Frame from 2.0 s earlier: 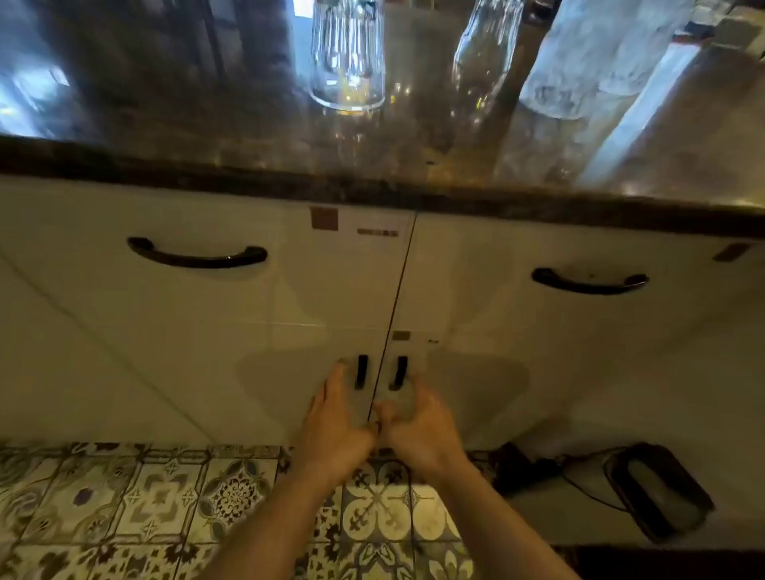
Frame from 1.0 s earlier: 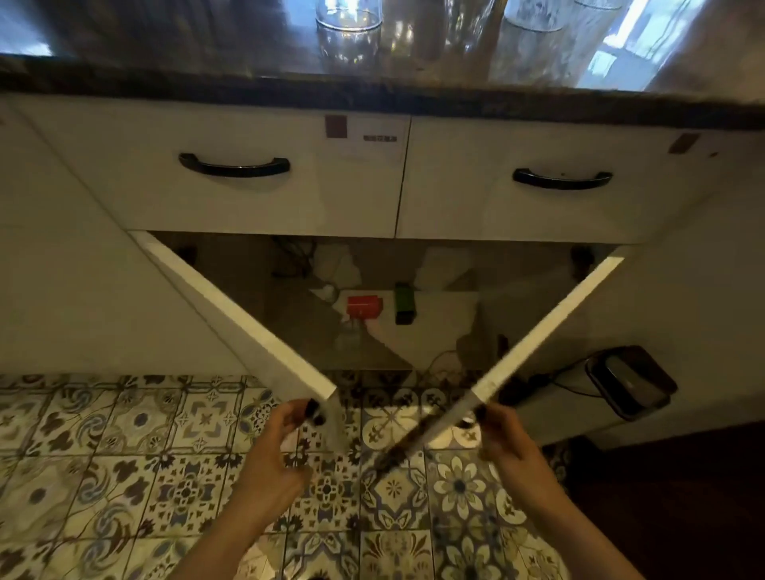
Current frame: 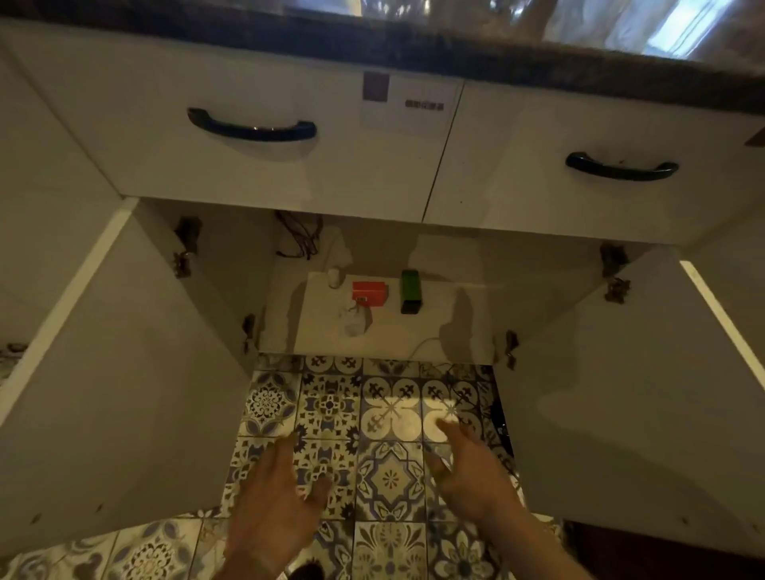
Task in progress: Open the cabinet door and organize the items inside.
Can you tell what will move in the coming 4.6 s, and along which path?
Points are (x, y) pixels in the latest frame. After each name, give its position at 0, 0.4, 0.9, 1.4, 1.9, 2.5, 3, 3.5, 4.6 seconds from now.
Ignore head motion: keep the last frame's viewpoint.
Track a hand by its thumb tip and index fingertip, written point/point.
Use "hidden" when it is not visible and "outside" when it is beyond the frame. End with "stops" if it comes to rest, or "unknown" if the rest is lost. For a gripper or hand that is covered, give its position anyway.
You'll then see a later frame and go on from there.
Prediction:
white pump bottle: (355, 317) (355, 317) (355, 317) (355, 317) (333, 310) (289, 270) (288, 269) stops
red box: (369, 293) (369, 293) (369, 293) (369, 293) (363, 296) (321, 306) (307, 302) (293, 293) (287, 295)
small white pill bottle: (335, 277) (335, 277) (335, 277) (335, 277) (335, 277) (335, 277) (335, 277) (335, 277) (296, 313)
green tin with black lid: (411, 291) (411, 291) (411, 291) (411, 291) (411, 291) (411, 291) (411, 291) (411, 291) (331, 313)
left hand: (329, 464)/(293, 414) (365, 354)/(351, 297) (357, 354)/(346, 313) (356, 335)/(339, 299) (340, 318)/(337, 298) (289, 278)/(285, 252) (283, 270)/(277, 251) (292, 290)/(295, 279) (296, 310)/(299, 311)
right hand: (427, 443)/(438, 412) (382, 341)/(392, 302) (385, 348)/(391, 322) (386, 320)/(391, 303) (367, 303)/(372, 278) (321, 316)/(323, 294) (312, 309)/(311, 288) (288, 300)/(289, 281) (335, 325)/(337, 306)

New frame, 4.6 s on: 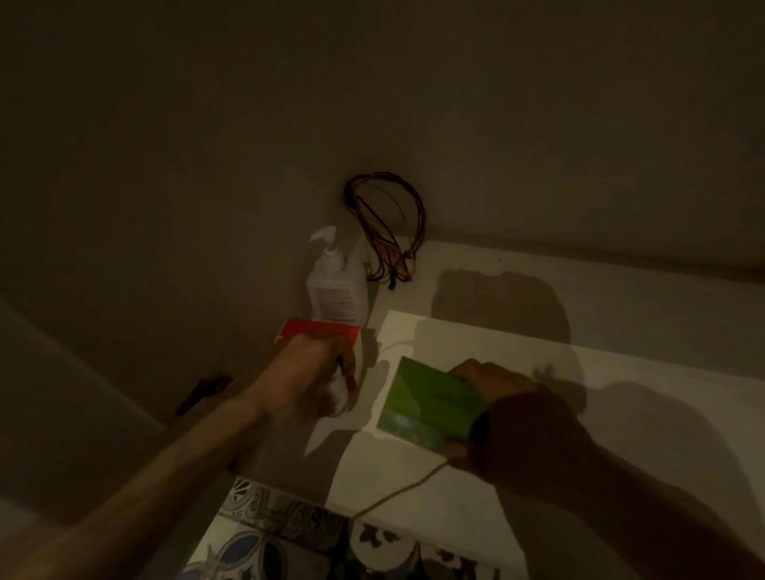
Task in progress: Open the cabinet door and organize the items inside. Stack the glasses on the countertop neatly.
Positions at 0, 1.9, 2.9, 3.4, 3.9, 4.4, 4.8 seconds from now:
small white pill bottle: (336, 389) hidden (294, 353) (294, 353) (294, 353) hidden hidden
green tin with black lid: (433, 407) (306, 406) (271, 398) stops
left hand: (336, 380)/(344, 384) (284, 414)/(317, 364) (486, 399)/(476, 326) (631, 374)/(580, 320) (631, 421)/(568, 367) unknown
right hand: (440, 449)/(447, 389) (305, 434)/(318, 356) (517, 403)/(543, 364) (633, 373)/(655, 333) (652, 431)/(666, 379) unknown

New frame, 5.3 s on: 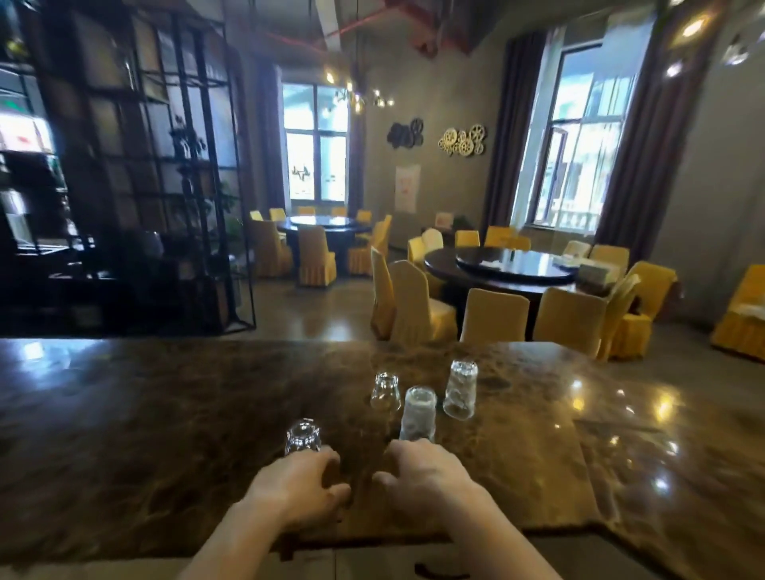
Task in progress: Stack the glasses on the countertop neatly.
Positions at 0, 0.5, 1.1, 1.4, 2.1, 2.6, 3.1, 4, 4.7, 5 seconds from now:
short clear glass: (304, 438) (312, 445) (322, 454) (334, 408) (359, 418) stops
short clear glass: (385, 392) (385, 392) (385, 392) (385, 392) (385, 392) (385, 392) (393, 398) (357, 371) (367, 378) (367, 379)
tall frosted glass: (418, 414) (418, 414) (418, 445) (410, 425) (410, 403) stops
tall frosted glass: (460, 389) (460, 389) (460, 389) (460, 389) (460, 389) (460, 389) (457, 407) (419, 367) stops
left hand: (352, 485)/(346, 451) (357, 431)/(344, 371) (320, 458)/(326, 429) (345, 408)/(327, 379) (379, 434)/(359, 395) (371, 386)/(355, 368) (381, 401)/(408, 374) (371, 375)/(356, 352) (379, 393)/(365, 364) (379, 394)/(362, 366)
right hand: (376, 473)/(389, 461) (391, 419)/(393, 371) (409, 416)/(408, 405) (415, 403)/(411, 387) (389, 417)/(405, 387) (403, 430)/(407, 393) (454, 387)/(443, 371) (407, 377)/(419, 357) (400, 388)/(409, 365) (401, 391)/(411, 367)

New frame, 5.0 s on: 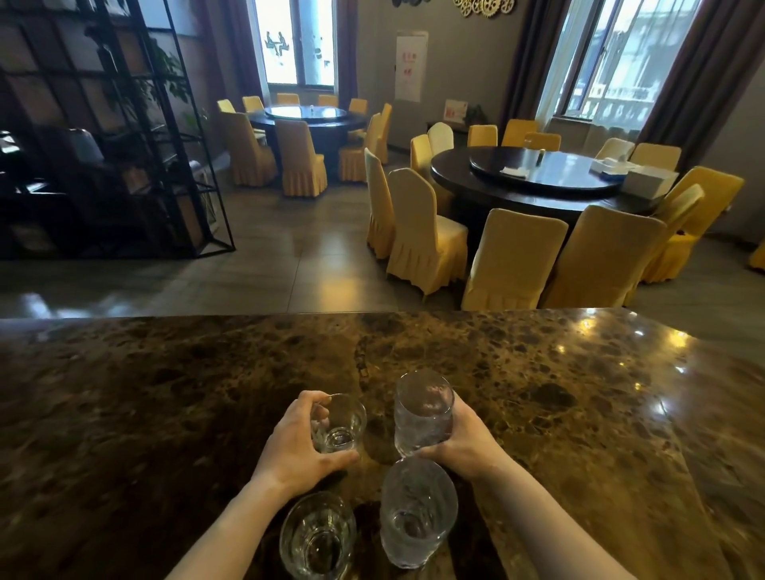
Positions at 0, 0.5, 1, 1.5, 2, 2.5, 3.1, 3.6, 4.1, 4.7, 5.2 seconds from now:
short clear glass: (318, 538) (318, 538) (250, 511) (302, 436) (317, 447) (318, 455) (320, 466) stops
short clear glass: (338, 426) (327, 434) (322, 446) (291, 563) (289, 574) (284, 564) (308, 566) stops
tall frosted glass: (417, 512) (417, 512) (417, 512) (417, 512) (417, 512) (417, 512) (404, 519) (404, 537) (397, 534) (403, 534) (407, 534)
tall frosted glass: (423, 414) (415, 417) (415, 417) (415, 417) (415, 417) (415, 417) (423, 414) (409, 430) (408, 424) (408, 404) (408, 404)
left hand: (360, 460)/(332, 396) outside/(354, 478) (269, 551)/(269, 450) (319, 459)/(318, 388) (337, 469)/(335, 396) (349, 454)/(339, 385) (421, 433)/(462, 383) (410, 451)/(444, 395) (410, 445)/(442, 388) (414, 439)/(432, 359) outside/(300, 468)
right hand: (400, 457)/(418, 394) (387, 345)/(378, 322) (334, 465)/(311, 407) outside/(281, 495) outside/(281, 505) outside/(283, 497) (390, 544)/(382, 450) outside/(379, 475) (370, 569)/(371, 466) (364, 559)/(383, 463) (327, 457)/(290, 395)

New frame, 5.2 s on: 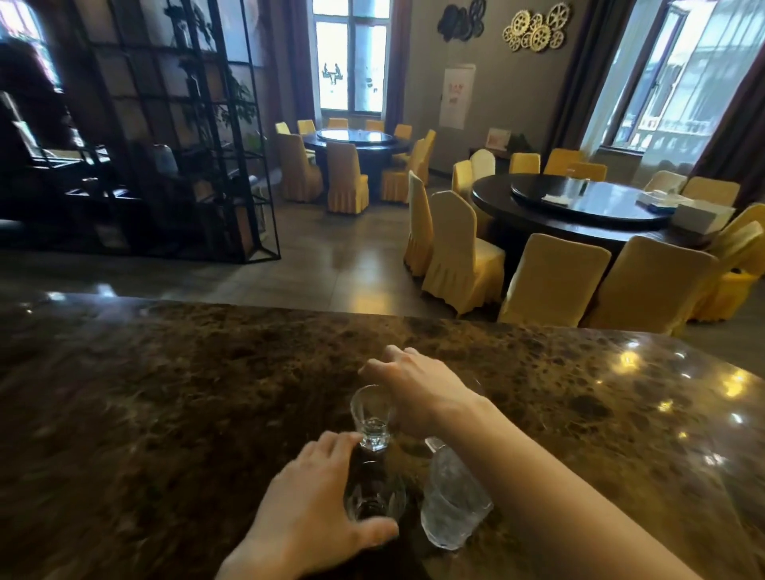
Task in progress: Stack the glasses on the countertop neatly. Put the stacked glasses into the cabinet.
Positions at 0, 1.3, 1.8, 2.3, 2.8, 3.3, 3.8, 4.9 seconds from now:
short clear glass: (373, 417) (366, 413) (366, 412) outside outside outside outside outside
short clear glass: (375, 496) (375, 497) (364, 549) outside outside outside outside outside
left hand: (403, 527)/(371, 422) (383, 533)/(394, 458) outside/(391, 490) outside outside outside outside outside
right hand: (389, 419)/(361, 366) (378, 429)/(346, 383) (373, 435)/(336, 367) outside/(282, 556) outside outside outside outside

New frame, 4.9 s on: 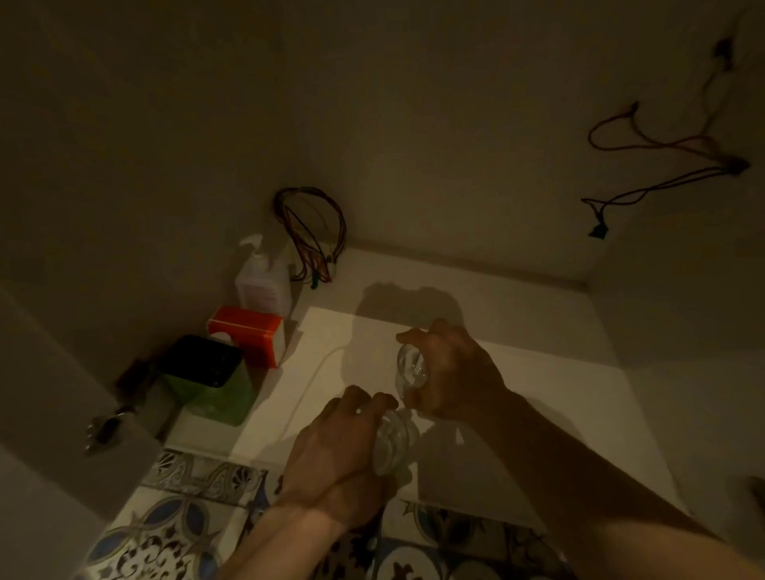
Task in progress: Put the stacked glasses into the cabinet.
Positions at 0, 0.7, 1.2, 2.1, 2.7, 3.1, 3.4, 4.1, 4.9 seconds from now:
short clear glass: (412, 373) (392, 348) (384, 350) (383, 345) (384, 345) (390, 339) (390, 339) (390, 339) hidden
short clear glass: (391, 441) (384, 415) (387, 415) (387, 410) (387, 407) (387, 402) (387, 402) (387, 402) hidden
left hand: (407, 479)/(401, 403) (393, 447)/(391, 381) (397, 442)/(391, 378) (394, 437)/(389, 369) (387, 435)/(391, 373) (405, 410)/(385, 357) (419, 392)/(401, 341) outside/(557, 422) unknown
right hand: (400, 396)/(400, 332) (385, 359)/(384, 319) (376, 360)/(374, 318) (378, 360)/(380, 313) (377, 361)/(381, 312) (387, 332)/(397, 321) (421, 350)/(433, 338) (736, 491)/(694, 487) unknown

